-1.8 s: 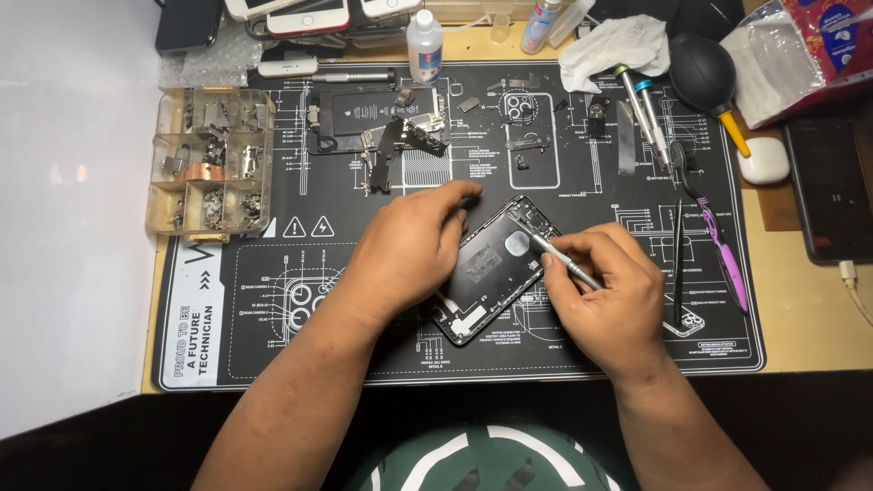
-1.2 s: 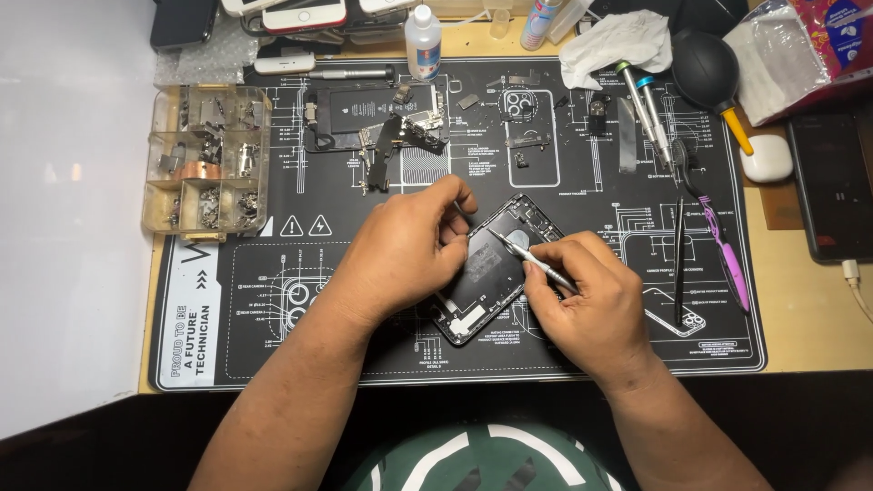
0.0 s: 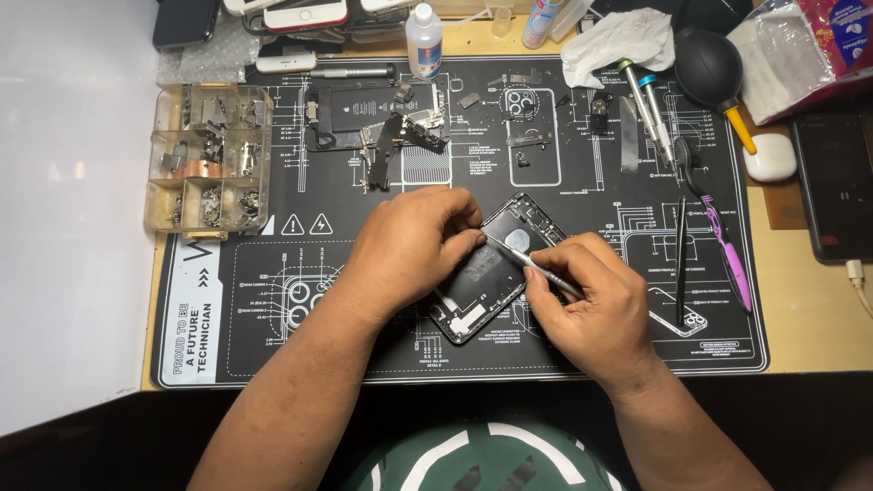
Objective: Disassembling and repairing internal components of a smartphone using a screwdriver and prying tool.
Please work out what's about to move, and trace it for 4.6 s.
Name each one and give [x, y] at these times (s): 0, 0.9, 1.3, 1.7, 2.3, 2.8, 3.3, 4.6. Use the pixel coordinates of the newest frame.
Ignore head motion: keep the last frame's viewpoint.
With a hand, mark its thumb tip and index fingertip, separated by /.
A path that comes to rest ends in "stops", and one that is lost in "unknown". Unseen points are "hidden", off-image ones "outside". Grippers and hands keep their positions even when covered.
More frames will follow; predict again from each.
silver precision screwdriver with red cap: [548, 274] [549, 275] [548, 276] [547, 277] [548, 275] [548, 276] [551, 274] [523, 255]

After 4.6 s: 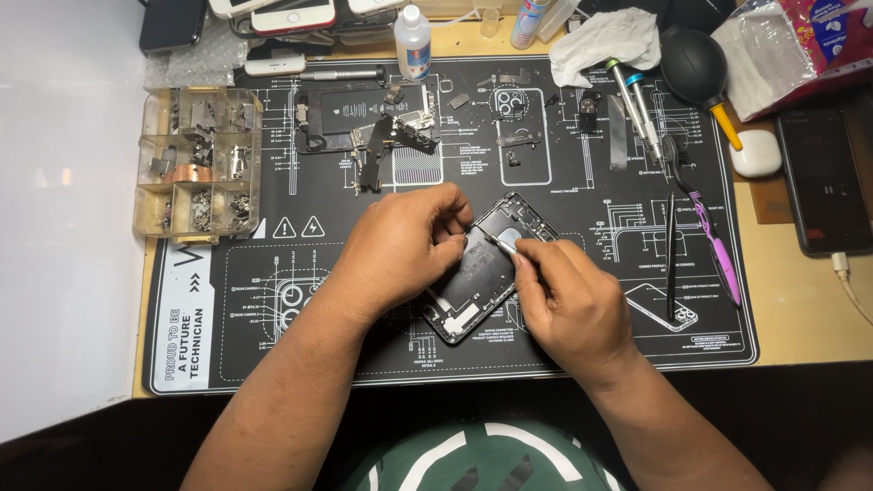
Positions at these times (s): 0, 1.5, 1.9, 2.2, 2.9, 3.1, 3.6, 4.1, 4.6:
silver precision screwdriver with red cap: [514, 254] [516, 262] [544, 268] [589, 127] [586, 127] [595, 126] [591, 127] [585, 127] [628, 108]
left hand: [457, 243]/[463, 227] [459, 246]/[462, 231] [460, 238]/[464, 222] [479, 222]/[466, 223] [476, 222]/[463, 223] [478, 222]/[472, 221] [476, 223]/[482, 213] stops
right hand: [519, 258]/[512, 254] [507, 262]/[513, 258] [529, 265]/[527, 260] [622, 166]/[591, 156] [590, 121]/[563, 103] [616, 122]/[574, 96] [603, 136]/[574, 96] [597, 136]/[567, 101] [603, 103]/[616, 76]

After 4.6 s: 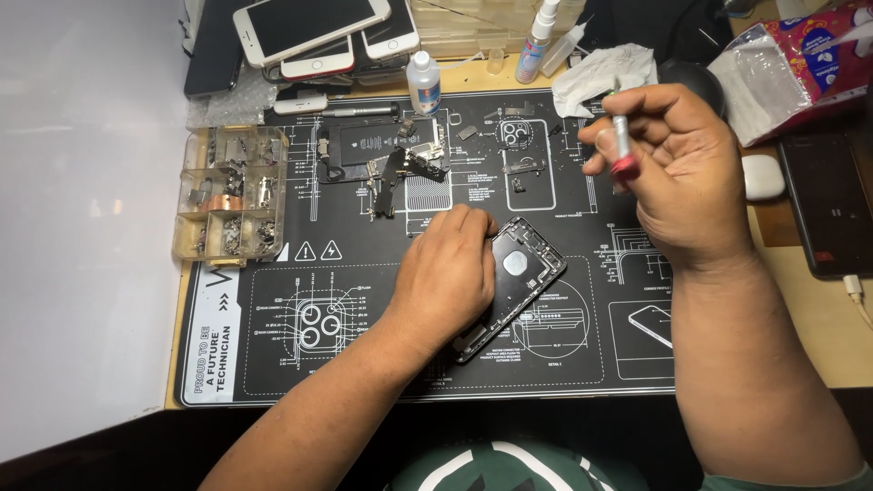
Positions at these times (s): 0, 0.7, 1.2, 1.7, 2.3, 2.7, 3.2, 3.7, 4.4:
silver precision screwdriver with red cap: [622, 139] [616, 125] [612, 129] [617, 126] [580, 160] [561, 174] [559, 175] [590, 193] [580, 289]
left hand: [481, 244]/[487, 235] [488, 248]/[485, 235] [482, 246]/[471, 252] [480, 245]/[469, 251] [485, 235]/[475, 222] [489, 236]/[482, 236] [488, 235]/[481, 234] [468, 237]/[471, 232] [489, 259]/[489, 245]
right hand: [598, 135]/[609, 110] [595, 137]/[589, 137] [592, 142]/[588, 144] [597, 141]/[592, 141] [565, 170]/[560, 162] [544, 188]/[539, 181] [541, 191]/[536, 184] [581, 203]/[571, 181] [570, 285]/[567, 274]

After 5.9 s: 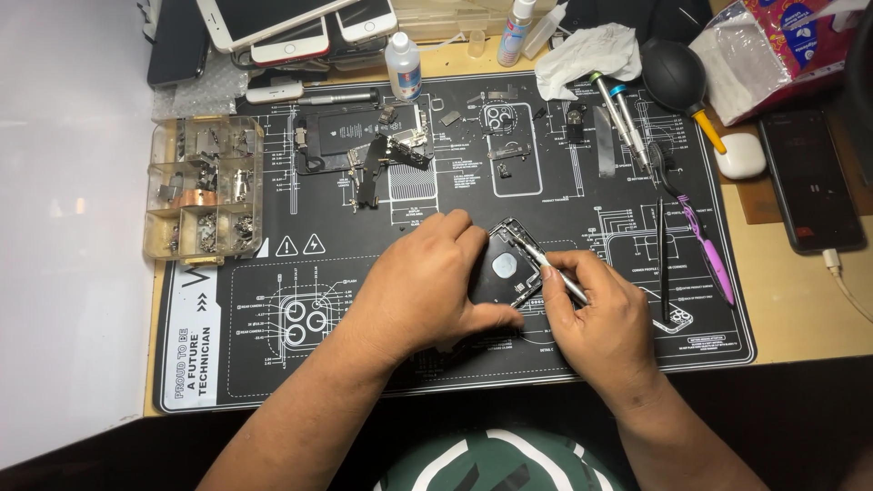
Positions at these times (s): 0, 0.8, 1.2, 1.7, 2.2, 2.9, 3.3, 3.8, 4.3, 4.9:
black smartphone rear housing: [488, 286] [487, 287] [492, 287] [493, 287] [495, 287] [496, 289] [480, 294] [503, 310] [534, 264] [536, 264]
silver precision screwdriver with red cap: [561, 277] [541, 261] [537, 254] [538, 252] [553, 268] [617, 264] [608, 259] [567, 286] [561, 228] [553, 237]
left hand: [518, 318]/[473, 247] [512, 323]/[474, 247] [521, 319]/[474, 249] [522, 318]/[474, 250] [521, 318]/[473, 251] [465, 266]/[467, 242] [435, 280]/[435, 237] [460, 316]/[448, 274] [447, 265]/[450, 250] [486, 245]/[489, 236]
right hand: [549, 267]/[548, 265] [546, 263]/[548, 270] [542, 258]/[544, 263] [545, 254]/[551, 264] [540, 260]/[547, 259] [608, 255]/[610, 255] [610, 264]/[599, 242] [548, 289]/[549, 273] [571, 244]/[564, 232] [548, 237]/[520, 219]

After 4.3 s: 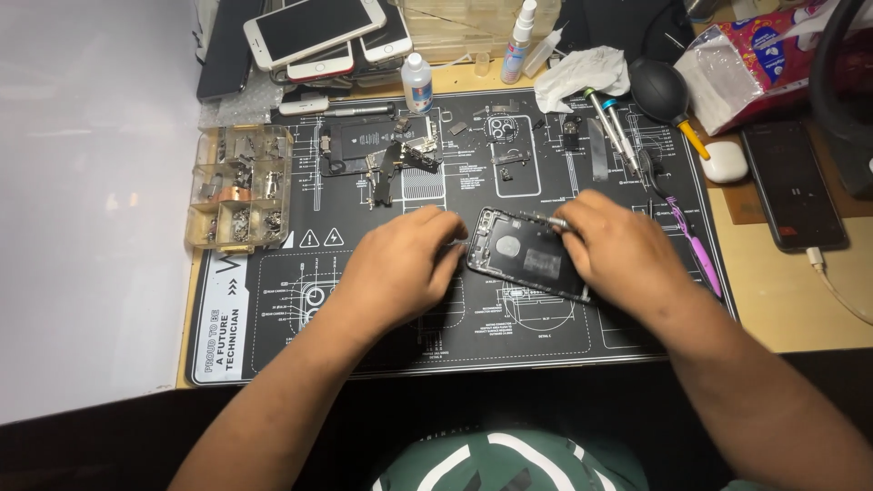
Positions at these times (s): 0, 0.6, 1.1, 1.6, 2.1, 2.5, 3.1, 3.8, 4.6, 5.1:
black smartphone rear housing: [535, 256] [535, 252] [532, 255] [532, 253] [532, 253] [536, 262] [538, 262] [541, 243] [549, 240] [548, 238]
silver precision screwdriver with red cap: [559, 224] [551, 229] [543, 233] [530, 242] [528, 240] [542, 250] [536, 222] [537, 215] [610, 115] [610, 131]
left hand: [454, 251]/[457, 239] [489, 233]/[492, 227] [487, 235]/[490, 228] [481, 214]/[483, 210] [486, 220]/[495, 203] [493, 227]/[490, 221] [482, 212]/[480, 222] [494, 220]/[482, 218] [506, 232]/[491, 229] [488, 227]/[499, 211]
right hand: [568, 238]/[562, 227] [546, 229]/[521, 214] [543, 235]/[517, 223] [539, 238]/[515, 223] [540, 239]/[517, 229] [551, 252]/[513, 237] [541, 231]/[534, 226] [536, 223]/[529, 202] [588, 136]/[586, 122] [585, 136]/[578, 132]

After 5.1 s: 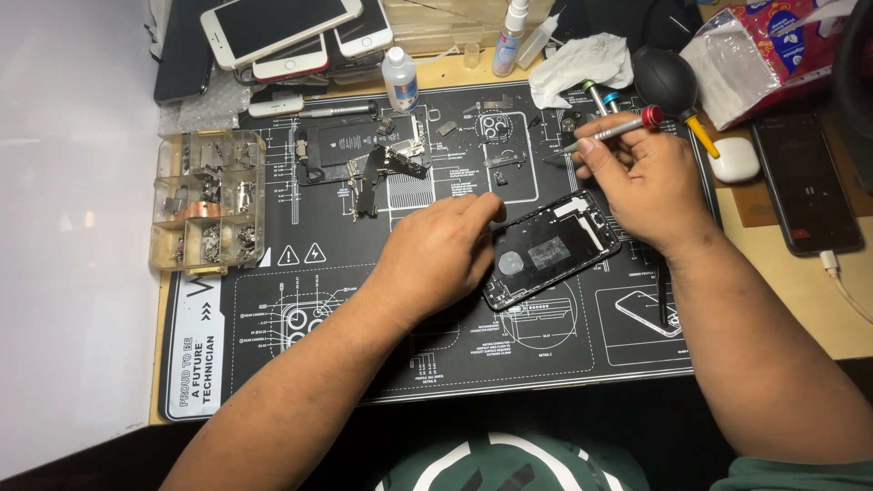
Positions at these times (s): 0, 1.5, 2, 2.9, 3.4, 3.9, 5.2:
silver precision screwdriver with red cap: [614, 132] [573, 198] [574, 198] [589, 194] [557, 266] [545, 286] [534, 277]
left hand: [482, 240]/[494, 222] [488, 212]/[486, 207] [488, 212]/[486, 207] [479, 212]/[478, 207] [482, 237]/[477, 233] [487, 235]/[480, 234] [482, 236]/[496, 219]
right hand: [586, 138]/[578, 133] [549, 205]/[538, 193] [550, 203]/[536, 190] [555, 197]/[550, 182] [568, 290]/[557, 266] [538, 286]/[534, 281] [527, 276]/[538, 278]

